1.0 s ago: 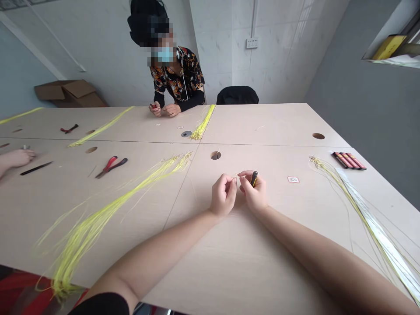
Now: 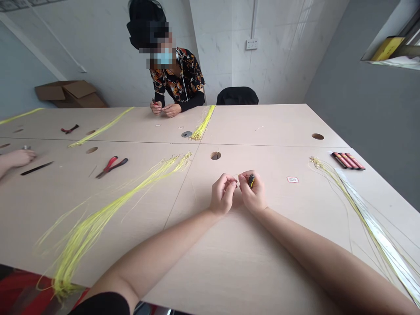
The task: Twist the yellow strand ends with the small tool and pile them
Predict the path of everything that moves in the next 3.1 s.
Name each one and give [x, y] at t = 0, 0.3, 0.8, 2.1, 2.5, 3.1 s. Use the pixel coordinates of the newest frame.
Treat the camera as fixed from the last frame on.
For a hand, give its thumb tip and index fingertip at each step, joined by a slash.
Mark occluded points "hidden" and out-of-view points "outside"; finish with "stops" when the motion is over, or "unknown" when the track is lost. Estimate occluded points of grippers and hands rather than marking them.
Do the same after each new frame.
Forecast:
small black and yellow hand tool: [251, 180] [251, 180] [252, 180] [251, 179] [264, 172] [331, 131]
thin yellow strand: [238, 181] [238, 182] [238, 183] [239, 182] [248, 177] [274, 151]
left hand: [234, 182]/[235, 186] [234, 182]/[235, 185] [237, 185]/[235, 192] [243, 192]/[238, 195] [251, 199]/[247, 182] [248, 199]/[246, 182]
right hand: [240, 176]/[241, 181] [240, 175]/[242, 181] [240, 174]/[243, 180] [240, 174]/[239, 178] [253, 164]/[253, 170] [309, 119]/[310, 125]

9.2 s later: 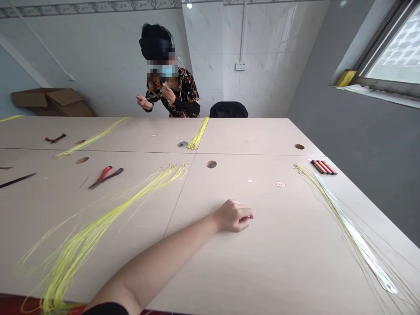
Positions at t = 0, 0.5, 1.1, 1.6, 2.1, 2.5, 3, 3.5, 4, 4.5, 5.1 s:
small black and yellow hand tool: hidden hidden [338, 155] [303, 167] [307, 166] [286, 167] [255, 172] [254, 171] [254, 171] [251, 173] [251, 173]
left hand: [245, 220]/[248, 222] [245, 219]/[248, 221] [246, 220]/[249, 222] [246, 219]/[249, 220] [246, 219]/[249, 220] [246, 219]/[249, 220] [246, 219]/[249, 221] [230, 195]/[232, 192] [177, 172]/[177, 173] [181, 172]/[182, 172] [180, 174]/[181, 174]

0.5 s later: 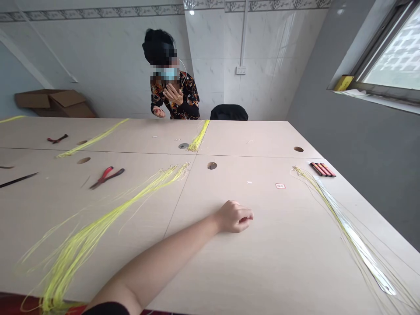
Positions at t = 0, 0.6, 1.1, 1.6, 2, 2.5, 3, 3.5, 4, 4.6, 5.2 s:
small black and yellow hand tool: hidden [337, 157] [302, 169] [306, 168] [286, 169] [255, 173] [255, 172] [254, 172] [252, 174] stops
left hand: [245, 220]/[248, 222] [246, 220]/[249, 223] [246, 219]/[250, 221] [246, 220]/[249, 221] [246, 219]/[249, 221] [246, 219]/[249, 222] [230, 196]/[233, 193] [178, 172]/[178, 173] [182, 172]/[183, 173] stops

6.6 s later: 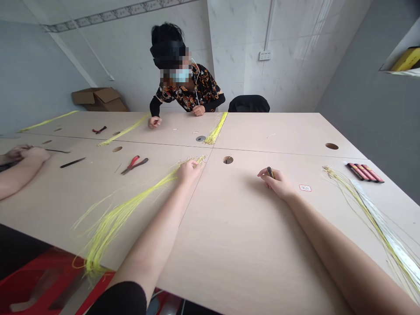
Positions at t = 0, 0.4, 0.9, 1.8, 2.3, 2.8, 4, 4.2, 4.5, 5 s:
small black and yellow hand tool: [270, 172] [270, 173] [269, 172] [269, 173] [269, 173] [272, 177] [259, 185] [260, 184] stops
left hand: [197, 167]/[197, 167] [198, 170]/[198, 168] [198, 169]/[198, 168] [199, 164]/[201, 165] [209, 163]/[210, 164] [248, 187]/[249, 186] [247, 188]/[249, 188] [249, 190]/[250, 186] [246, 197]/[249, 186] [252, 196]/[246, 188]
right hand: [262, 176]/[259, 178] [261, 176]/[259, 179] [261, 177]/[258, 178] [261, 177]/[258, 178] [261, 177]/[258, 179] [258, 180]/[256, 182] [253, 192]/[255, 194] stops

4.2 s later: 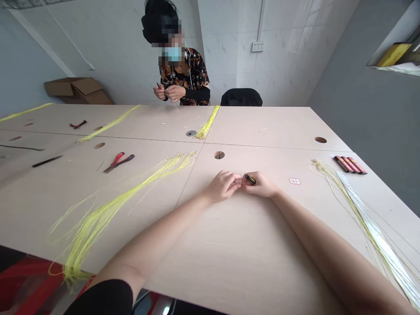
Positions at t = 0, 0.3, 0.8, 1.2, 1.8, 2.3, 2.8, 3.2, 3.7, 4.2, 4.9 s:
left hand: [239, 185]/[241, 181] [237, 193]/[240, 182] [243, 191]/[236, 183] [243, 190]/[234, 186] [240, 186]/[234, 187] stops

